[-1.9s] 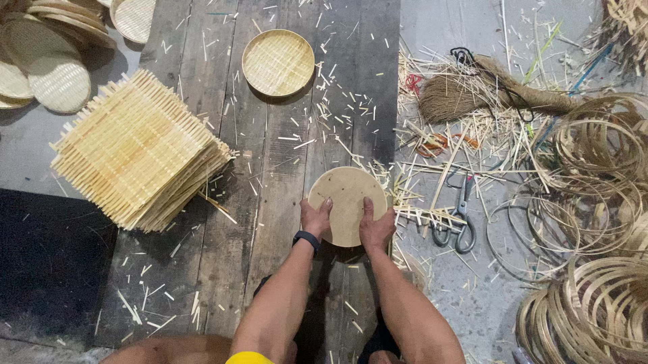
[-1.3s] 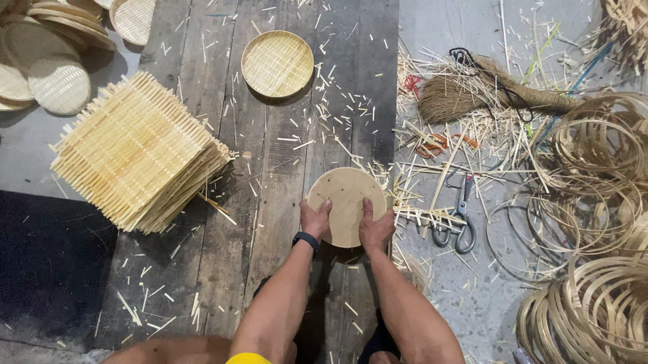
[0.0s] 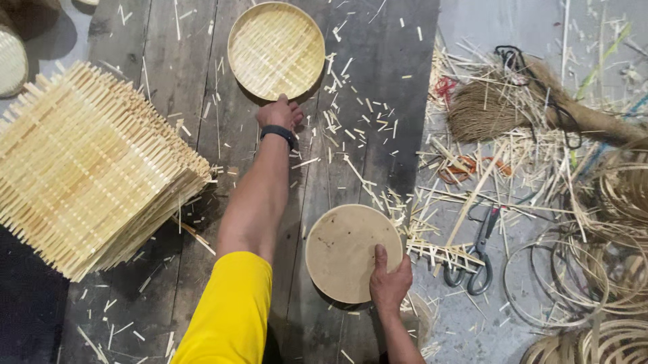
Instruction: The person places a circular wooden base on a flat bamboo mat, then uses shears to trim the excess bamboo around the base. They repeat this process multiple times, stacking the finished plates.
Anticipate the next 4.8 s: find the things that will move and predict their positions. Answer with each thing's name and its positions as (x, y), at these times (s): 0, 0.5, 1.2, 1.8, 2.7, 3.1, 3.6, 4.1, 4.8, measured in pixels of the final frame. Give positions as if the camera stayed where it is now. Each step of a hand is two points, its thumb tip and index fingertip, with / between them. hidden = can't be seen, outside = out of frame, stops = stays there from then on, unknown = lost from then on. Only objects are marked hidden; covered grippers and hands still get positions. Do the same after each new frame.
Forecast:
round wooden base mold: (353, 253) (353, 266) (348, 290) (364, 286) hidden hidden hidden hidden hidden
round woven bamboo plate: (275, 52) (275, 90) (285, 110) stops
woven bamboo mat: hidden hidden hidden hidden (385, 186) (391, 195) (351, 232) (348, 238) (347, 237)
square woven bamboo mat: (81, 169) (81, 169) (82, 171) (266, 203) (351, 240) (341, 241) (123, 188) (120, 195) (120, 195)
left hand: (285, 93)/(288, 100) (256, 127)/(256, 133) (141, 212)/(104, 193) (276, 260)/(292, 246) (306, 241)/(292, 227) (284, 234)/(277, 234) (155, 230)/(93, 249) (302, 235)/(296, 225) (300, 238)/(291, 228)
right hand: (378, 248)/(389, 252) (376, 247)/(387, 253) (376, 251)/(389, 247) (445, 253)/(419, 252) (405, 247)/(396, 247) (410, 252)/(399, 247) (388, 255)/(393, 249) (387, 254)/(392, 249) (432, 241)/(431, 241)

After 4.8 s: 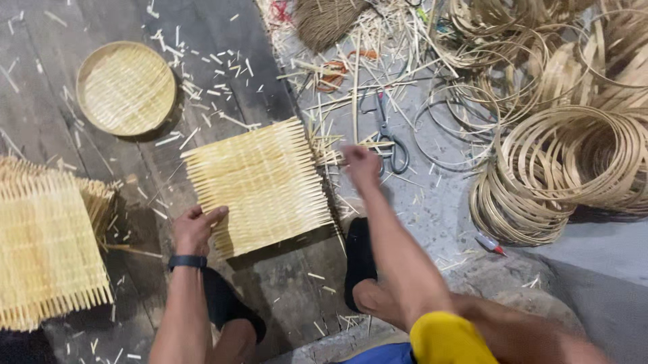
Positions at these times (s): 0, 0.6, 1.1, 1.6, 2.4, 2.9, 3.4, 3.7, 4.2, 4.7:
thin bamboo hoop: (456, 131) (453, 145) (324, 201) (270, 218) (247, 196) (251, 195) (250, 198) (249, 196) stops
left hand: (223, 210)/(214, 206) (192, 206)/(147, 205) (259, 142)/(274, 152) (188, 179)/(190, 208) (203, 200)/(199, 197) (214, 205)/(207, 202) (215, 209)/(208, 206) (214, 210)/(206, 207) (224, 170)/(214, 161) (237, 153)/(238, 151)
right hand: (344, 153)/(345, 154) (421, 175)/(426, 171) (337, 112)/(335, 134) (323, 134)/(341, 169) (291, 178)/(296, 171) (292, 174)/(297, 166) (292, 177)/(297, 170) (294, 178)/(299, 173) (258, 251)/(243, 193) (250, 250)/(237, 214)

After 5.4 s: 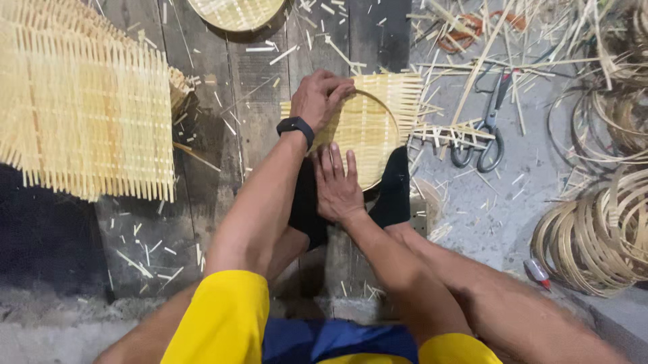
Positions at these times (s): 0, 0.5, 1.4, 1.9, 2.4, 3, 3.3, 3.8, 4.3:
round wooden base mold: hidden hidden hidden hidden hidden hidden hidden (370, 164) (375, 145)
woven bamboo mat: (354, 131) (348, 144) (345, 146) (340, 151) (336, 156) (348, 146) (417, 126) (376, 167) (381, 146)
thin bamboo hoop: (351, 141) (348, 146) (347, 147) (342, 150) (337, 154) (348, 143) (413, 121) (370, 164) (375, 145)
gray-handled metal shears: (486, 127) (486, 127) (486, 127) (486, 127) (486, 127) (486, 127) (486, 127) (481, 138) (495, 181)
left hand: (347, 89)/(347, 86) (350, 84)/(340, 94) (290, 100)/(281, 84) (292, 121)/(296, 136) (290, 133)/(293, 150) (317, 130)/(306, 121) (376, 142)/(371, 108) (354, 203)/(345, 152) (388, 178)/(392, 118)
right hand: (318, 184)/(316, 150) (366, 88)/(371, 105) (311, 87)/(322, 95) (294, 105)/(321, 104) (288, 113)/(321, 111) (430, 82)/(438, 67) (550, 182)/(560, 177) (453, 162)/(479, 157) (461, 199)/(472, 206)

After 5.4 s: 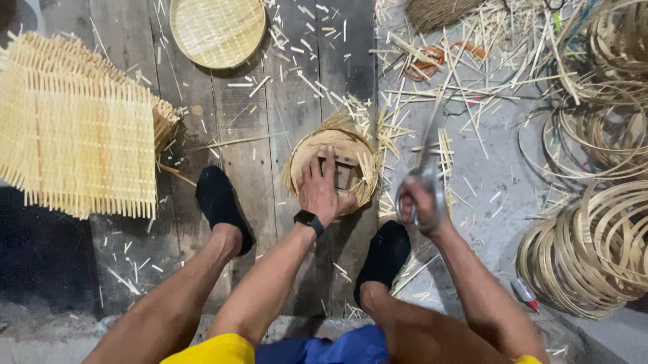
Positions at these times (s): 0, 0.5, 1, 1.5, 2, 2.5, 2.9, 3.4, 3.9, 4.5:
gray-handled metal shears: (424, 172) (412, 191) (407, 175) (390, 162) (388, 158) (387, 161) (385, 161) (389, 158) (393, 161) (384, 155)
left hand: (353, 197)/(330, 145) (344, 197)/(327, 145) (340, 206)/(340, 147) (334, 209)/(351, 154) (357, 197)/(348, 160) (344, 211)/(353, 175) (351, 206)/(359, 185) (350, 204)/(334, 152) (336, 213)/(349, 163) (319, 216)/(357, 175)
right hand: (404, 181)/(404, 198) (407, 204)/(426, 193) (405, 189)/(424, 178) (402, 180)/(418, 165) (399, 178)/(416, 163) (405, 172)/(413, 161) (400, 170)/(409, 158) (405, 171)/(412, 161) (410, 168)/(418, 160) (396, 173)/(410, 152)

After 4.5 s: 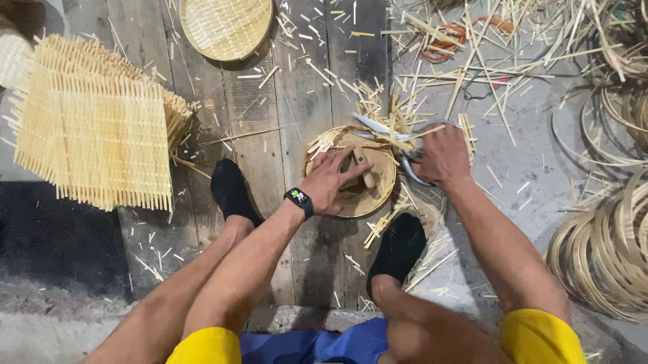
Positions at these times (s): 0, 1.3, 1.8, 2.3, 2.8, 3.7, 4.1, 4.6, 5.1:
round wooden base mold: (350, 172) (349, 172) (345, 168) (346, 168) (347, 169) (357, 185) (357, 185) (355, 183) (359, 173)
woven bamboo mat: (350, 172) (349, 172) (344, 168) (346, 168) (347, 169) (356, 186) (356, 186) (354, 183) (359, 173)
thin bamboo hoop: (350, 172) (349, 172) (344, 168) (346, 168) (347, 169) (356, 186) (356, 186) (354, 183) (359, 173)
gray-handled metal shears: (401, 142) (406, 147) (398, 144) (393, 141) (393, 140) (464, 125) stops
left hand: (332, 206)/(370, 164) (347, 207)/(351, 142) (369, 185)/(343, 139) (353, 202)/(360, 146) (339, 209)/(367, 156) (354, 147)/(350, 138) (354, 144)/(349, 137) (320, 163)/(314, 160) (326, 190)/(333, 191)
right hand: (416, 160)/(431, 138) (421, 160)/(434, 139) (409, 166)/(426, 142) (410, 163)/(428, 137) (409, 159)/(424, 138) (389, 169)/(392, 168) (390, 166)/(395, 168) (392, 184)/(394, 187) (392, 191)/(390, 201)

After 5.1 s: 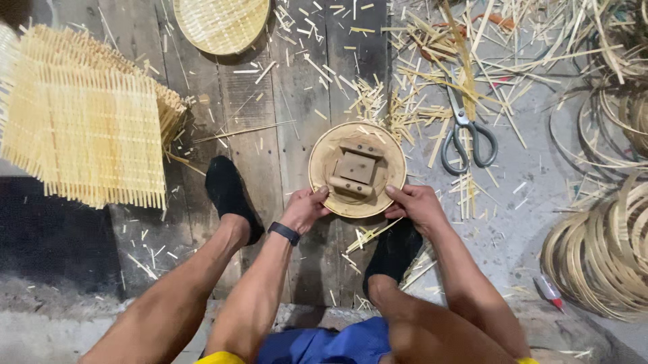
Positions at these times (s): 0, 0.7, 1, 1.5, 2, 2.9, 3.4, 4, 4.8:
round wooden base mold: (356, 170) (356, 167) (349, 168) (370, 148) (393, 162) (376, 174) (368, 175) stops
woven bamboo mat: (356, 170) (355, 169) (348, 170) (360, 140) (333, 138) (320, 160) (325, 146) outside outside
thin bamboo hoop: (356, 170) (355, 169) (348, 170) (360, 140) (333, 138) (320, 160) (325, 146) outside outside
left hand: (322, 187)/(330, 188) (331, 196)/(335, 194) (315, 189)/(318, 187) (331, 158)/(331, 140) (291, 125)/(302, 131) (283, 110)/(284, 126) (372, 183)/(371, 158) (235, 55)/(242, 35) (202, 86)/(153, 46)
right hand: (389, 189)/(387, 198) (386, 187)/(383, 193) (382, 186)/(396, 183) (360, 164)/(398, 144) (421, 178)/(400, 149) (405, 174)/(394, 168) (405, 196)/(396, 191) (410, 204)/(401, 201) (405, 195)/(395, 195)

